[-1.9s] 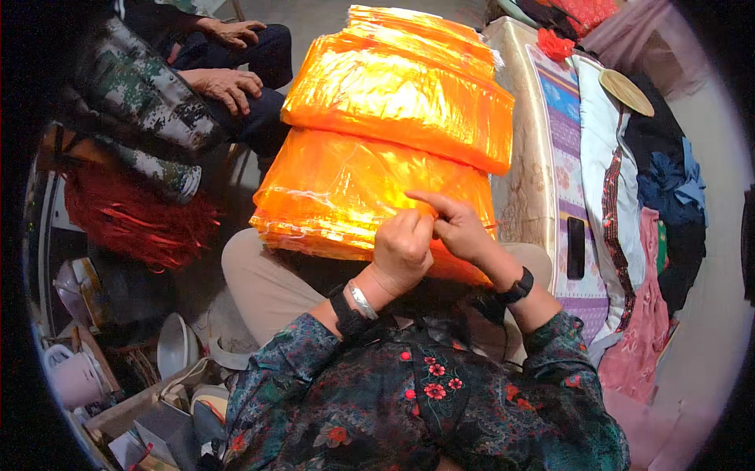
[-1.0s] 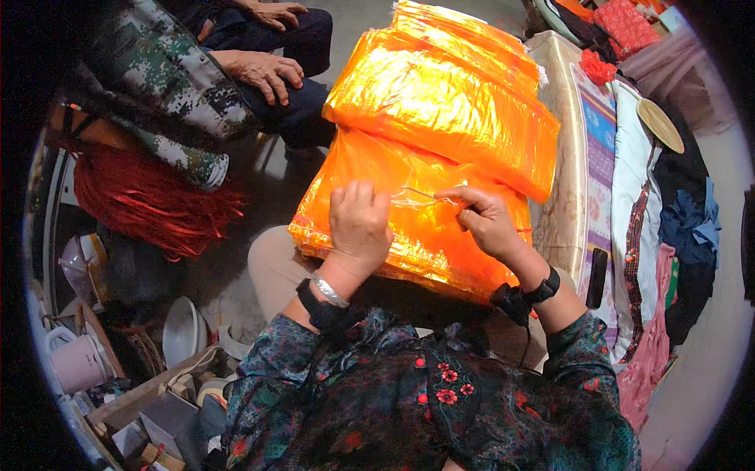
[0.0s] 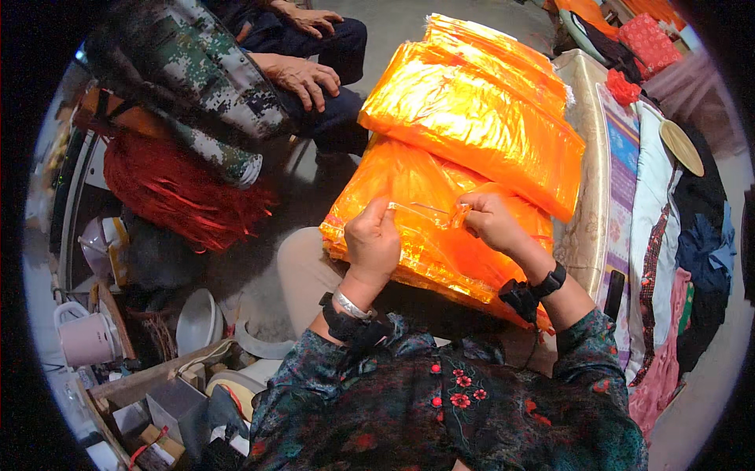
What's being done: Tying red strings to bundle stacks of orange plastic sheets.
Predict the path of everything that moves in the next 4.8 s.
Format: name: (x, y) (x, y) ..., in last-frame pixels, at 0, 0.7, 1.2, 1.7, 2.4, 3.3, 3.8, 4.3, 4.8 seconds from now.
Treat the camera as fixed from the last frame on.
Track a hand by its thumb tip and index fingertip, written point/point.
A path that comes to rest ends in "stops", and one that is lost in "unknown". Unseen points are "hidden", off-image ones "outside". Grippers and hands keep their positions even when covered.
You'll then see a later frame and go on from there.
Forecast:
orange mesh bag: (431, 206) (443, 209) (444, 212) (455, 204) (455, 211) (460, 187) (461, 180) (462, 178) (465, 188)
red ribbon string: hidden hidden hidden (544, 289) (526, 262) (542, 232) (536, 223) (533, 203) (493, 220)
long metal needle: (432, 208) (445, 184) (442, 193) (447, 183) (456, 184) (489, 167) (493, 155) (490, 157) hidden
left hand: (389, 214)/(391, 208) (421, 219)/(421, 200) (421, 220)/(430, 198) (460, 223)/(451, 211) (452, 201)/(451, 195) (454, 203)/(443, 206) (445, 197)/(444, 196) (443, 186)/(447, 185) (484, 180)/(491, 180)
right hand: (460, 216)/(458, 224) (487, 194)/(463, 186) (478, 208)/(452, 199) (493, 186)/(466, 180) (483, 196)/(457, 189) (502, 176)/(497, 179) (509, 165)/(496, 166) (504, 170)/(499, 171) (504, 139)/(477, 138)

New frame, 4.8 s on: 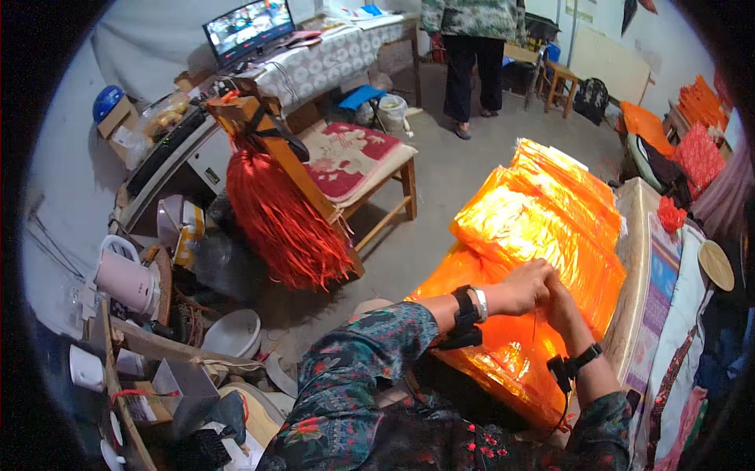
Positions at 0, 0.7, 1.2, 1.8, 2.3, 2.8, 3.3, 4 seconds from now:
orange mesh bag: (519, 300) (515, 313) (517, 322) (517, 325) (528, 316) (518, 321) (526, 331) (522, 336)
red ribbon string: (534, 330) (519, 327) (518, 358) (514, 359) (525, 349) (590, 364) (562, 380) (487, 391)
left hand: (535, 297)/(540, 297) (528, 299)/(525, 294) (519, 314)/(511, 311) (517, 316)/(511, 314) (531, 322)/(529, 307) (546, 354)/(543, 354) (533, 346)/(531, 340) (525, 340)/(533, 354)
right hand: (557, 265)/(538, 261) (525, 324)/(523, 331) (519, 384)/(511, 386) (510, 397)/(507, 405) (534, 346)/(524, 349) (640, 379)/(631, 381) (610, 395)/(606, 397) (485, 402)/(478, 410)

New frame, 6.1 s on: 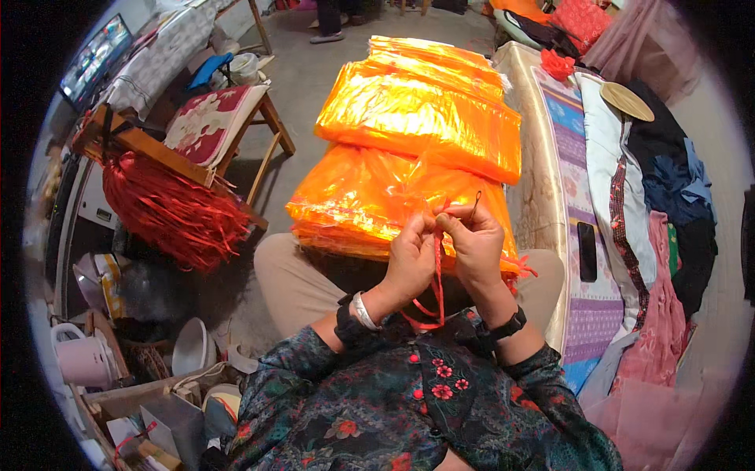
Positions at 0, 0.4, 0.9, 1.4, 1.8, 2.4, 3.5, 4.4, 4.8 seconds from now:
orange mesh bag: (419, 191) (410, 188) (409, 196) (401, 201) (392, 197) (398, 192) (420, 190) (410, 173) (405, 183)
red ribbon string: (438, 283) (443, 282) (435, 283) (410, 296) (422, 283) (419, 277) (425, 292) (416, 246) (436, 193)
long metal needle: (475, 203) hidden hidden hidden (441, 224) (441, 221) hidden hidden (436, 173)
left hand: (435, 232)/(439, 228) (421, 243)/(424, 227) (429, 245)/(430, 261) (411, 265)/(410, 261) (431, 256)/(429, 232) (408, 236)/(406, 236) (432, 247)/(429, 254) (397, 188)/(403, 191) (381, 184)/(380, 192)
right hand: (443, 214)/(447, 211) (449, 214)/(454, 211) (436, 266)/(429, 265) (420, 248)/(425, 256) (427, 232)/(427, 243) (424, 232)/(421, 238) (433, 237)/(436, 244) (406, 197)/(420, 194) (440, 178)/(441, 178)

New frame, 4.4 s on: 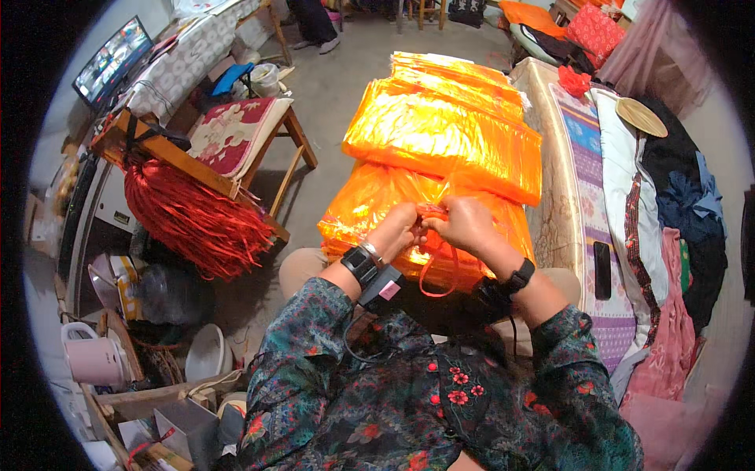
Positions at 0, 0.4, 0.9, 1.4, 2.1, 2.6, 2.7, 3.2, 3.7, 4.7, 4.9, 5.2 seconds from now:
orange mesh bag: (436, 194) (431, 204) (440, 204) (424, 200) (427, 195) (445, 221) (446, 219) (437, 223) stops
red ribbon string: (441, 265) (460, 214) (473, 201) (337, 205) (321, 222) (443, 248) (448, 238) (435, 261) (432, 260) (433, 252) stops
long metal needle: hidden (461, 194) (510, 185) (508, 185) hidden hidden hidden hidden hidden hidden hidden hidden
left hand: (424, 208)/(430, 211) (408, 204)/(407, 212) (390, 187)/(390, 186) (277, 200)/(269, 195) (408, 187)/(393, 191) (345, 206)/(343, 205) (346, 210)/(346, 209) (344, 247)/(342, 246) (342, 246)/(344, 237) (315, 235)/(315, 229) (234, 216)/(233, 214) (198, 222)/(197, 219)
right hand: (433, 218)/(447, 216) (465, 199)/(466, 200) (502, 182)/(499, 184) (487, 183)/(485, 183) (441, 193)/(457, 192) (550, 257)/(559, 261) (551, 258)/(558, 259) (524, 287)/(524, 280) (534, 282)/(533, 272) (544, 279)/(548, 271) (560, 265)/(566, 260) (559, 262)/(557, 262)

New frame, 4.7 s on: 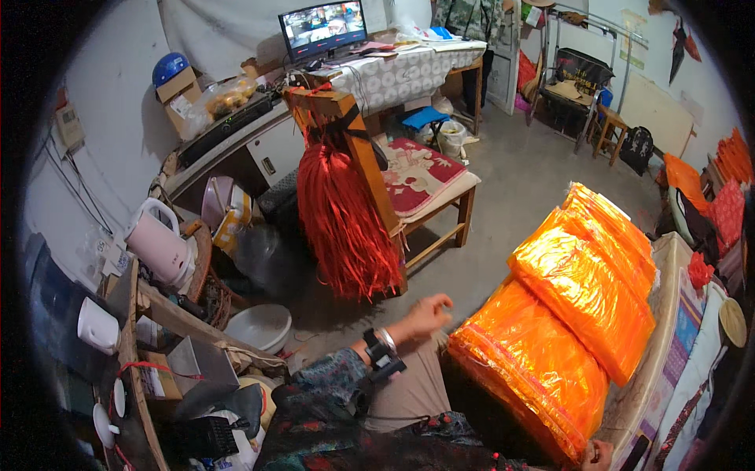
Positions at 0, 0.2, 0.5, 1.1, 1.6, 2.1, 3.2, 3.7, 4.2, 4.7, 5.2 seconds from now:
red ribbon string: hidden hidden (342, 204) (408, 303) (404, 350) (443, 417) (440, 402) (414, 391) (414, 393) (503, 431) (496, 431)
long metal needle: hidden hidden hidden hidden hidden hidden (542, 397) (550, 399) (559, 401) (597, 398) (600, 440)
left hand: (447, 317)/(448, 312) (386, 254)/(386, 250) (349, 233)/(348, 229) (494, 369)/(490, 376) (514, 389)/(522, 407) (542, 351)/(541, 363) (547, 395)/(551, 393) (540, 397)/(539, 400) (526, 377)/(523, 382) (499, 407)/(491, 415) (471, 375)/(472, 376)
right hand: (589, 448)/(595, 443) (606, 442)/(612, 440) (606, 439)/(604, 438) (532, 400)/(520, 404) (503, 421)/(493, 423) (484, 438)/(477, 438) (536, 406)/(533, 396) (530, 415)/(529, 401) (537, 400)/(523, 403) (591, 422)/(577, 416) (619, 440)/(618, 437)

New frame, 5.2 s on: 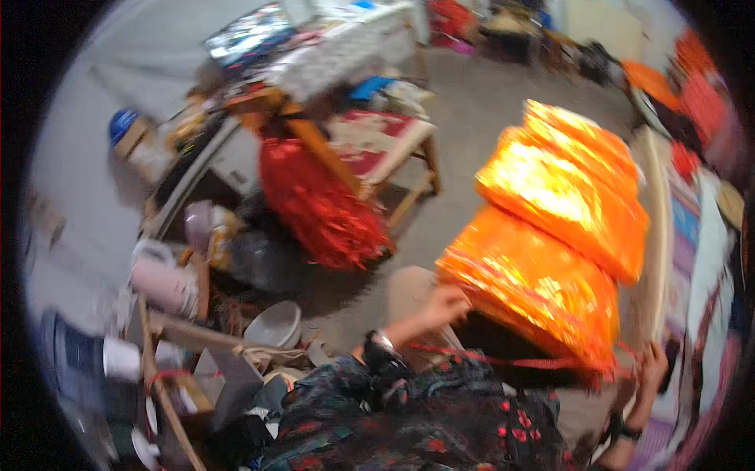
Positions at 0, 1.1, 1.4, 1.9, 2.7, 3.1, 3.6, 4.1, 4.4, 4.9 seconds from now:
orange mesh bag: hidden (587, 202) (572, 241) (588, 240) (552, 281) (537, 289) (552, 291) stops
red ribbon string: (519, 363) (549, 380) (531, 374) (541, 370) (501, 368) (509, 366) (520, 368) (557, 376) (556, 379) (567, 384)
long metal needle: (628, 350) (639, 340) (637, 339) (640, 344) (584, 276) (590, 342) (613, 334) (599, 311) (591, 316) (601, 314)
left hand: (467, 306)/(470, 308) (575, 197)/(576, 197) (534, 286)/(541, 278) (603, 302)/(601, 302) (516, 270)/(509, 263) (451, 291)/(453, 292) (519, 316)/(529, 309) (595, 305)/(592, 312) (586, 302)/(593, 302) (596, 310)/(598, 307)
right hand: (648, 346)/(645, 343) (643, 356)/(641, 356) (641, 357)/(639, 356) (641, 360)/(640, 358) (569, 316)/(598, 292) (593, 368)/(595, 355) (607, 353)/(612, 354) (594, 336)/(597, 330) (592, 341)/(588, 330) (612, 328)/(611, 313)

